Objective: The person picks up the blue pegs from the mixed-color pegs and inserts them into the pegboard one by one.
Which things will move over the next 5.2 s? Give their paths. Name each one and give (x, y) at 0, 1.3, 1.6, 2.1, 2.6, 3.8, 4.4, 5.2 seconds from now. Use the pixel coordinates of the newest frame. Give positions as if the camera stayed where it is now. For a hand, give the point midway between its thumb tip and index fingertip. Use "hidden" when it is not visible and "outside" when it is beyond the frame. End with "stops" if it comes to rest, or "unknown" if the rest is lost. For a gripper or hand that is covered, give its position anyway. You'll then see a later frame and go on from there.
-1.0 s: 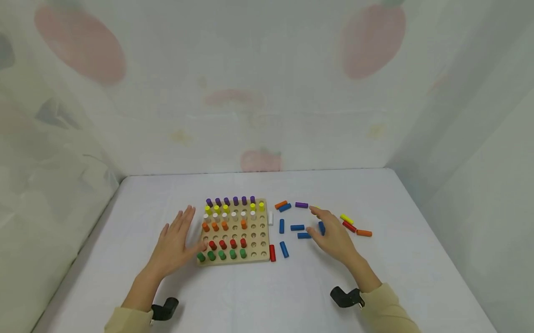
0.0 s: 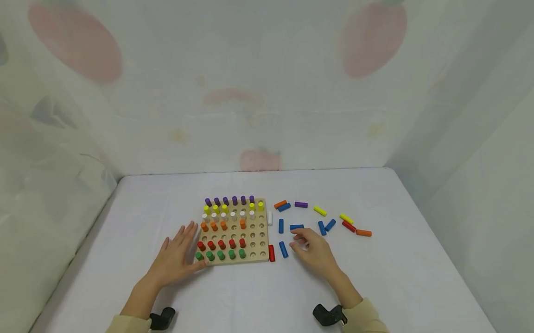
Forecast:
blue peg: (284, 249) (283, 247) (283, 247) (285, 242) (283, 244) (283, 245) (283, 240) (267, 232)
right hand: (285, 240) (276, 248) (276, 248) (278, 243) (278, 246) (278, 247) (278, 243) (262, 235)

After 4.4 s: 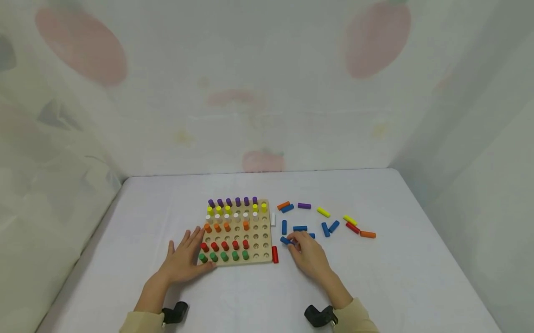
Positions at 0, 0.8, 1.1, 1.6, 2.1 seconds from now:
blue peg: (286, 241) (270, 234) (263, 231) (254, 228) (242, 226)
right hand: (281, 244) (265, 236) (255, 230) (246, 228) (233, 224)

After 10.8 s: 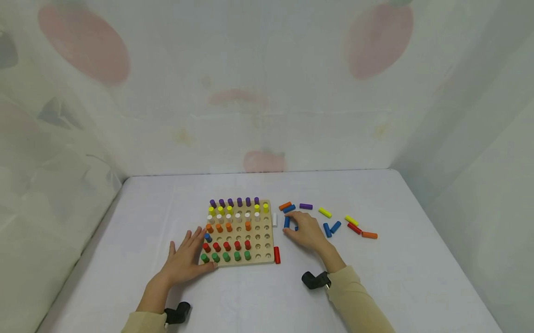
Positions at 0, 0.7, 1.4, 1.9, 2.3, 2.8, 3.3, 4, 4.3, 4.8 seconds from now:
blue peg: (287, 222) (287, 214) (283, 215) (280, 216) (275, 218) (274, 220) (269, 220) (255, 222) (248, 224) (237, 229)
right hand: (278, 223) (279, 215) (276, 213) (276, 219) (272, 219) (270, 217) (266, 218) (251, 219) (242, 223) (230, 226)

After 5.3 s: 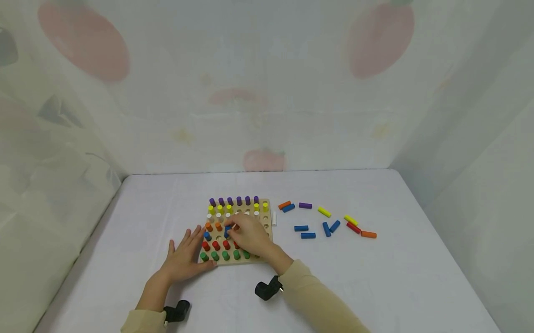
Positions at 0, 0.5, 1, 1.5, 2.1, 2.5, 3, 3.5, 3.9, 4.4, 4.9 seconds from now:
blue peg: (227, 231) (221, 234) (219, 234) stops
right hand: (219, 230) (211, 233) (209, 233) (209, 234) (209, 235) (210, 230) (220, 226) (240, 223) (259, 223) (280, 226) (297, 227)

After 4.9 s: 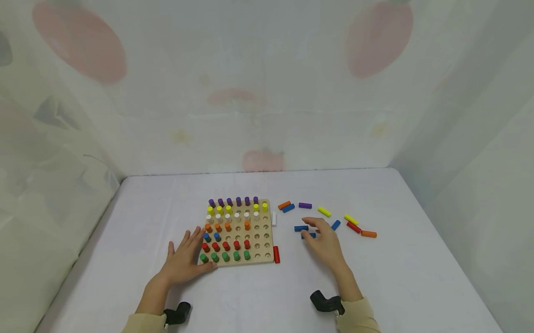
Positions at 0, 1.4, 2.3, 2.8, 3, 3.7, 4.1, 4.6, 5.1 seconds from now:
blue peg: (309, 236) (308, 237) (309, 236) (307, 231) (304, 228) (290, 225) (276, 226) (261, 226) (250, 225)
right hand: (297, 227) (300, 238) (299, 237) (297, 231) (295, 230) (282, 228) (268, 225) (253, 225) (243, 225)

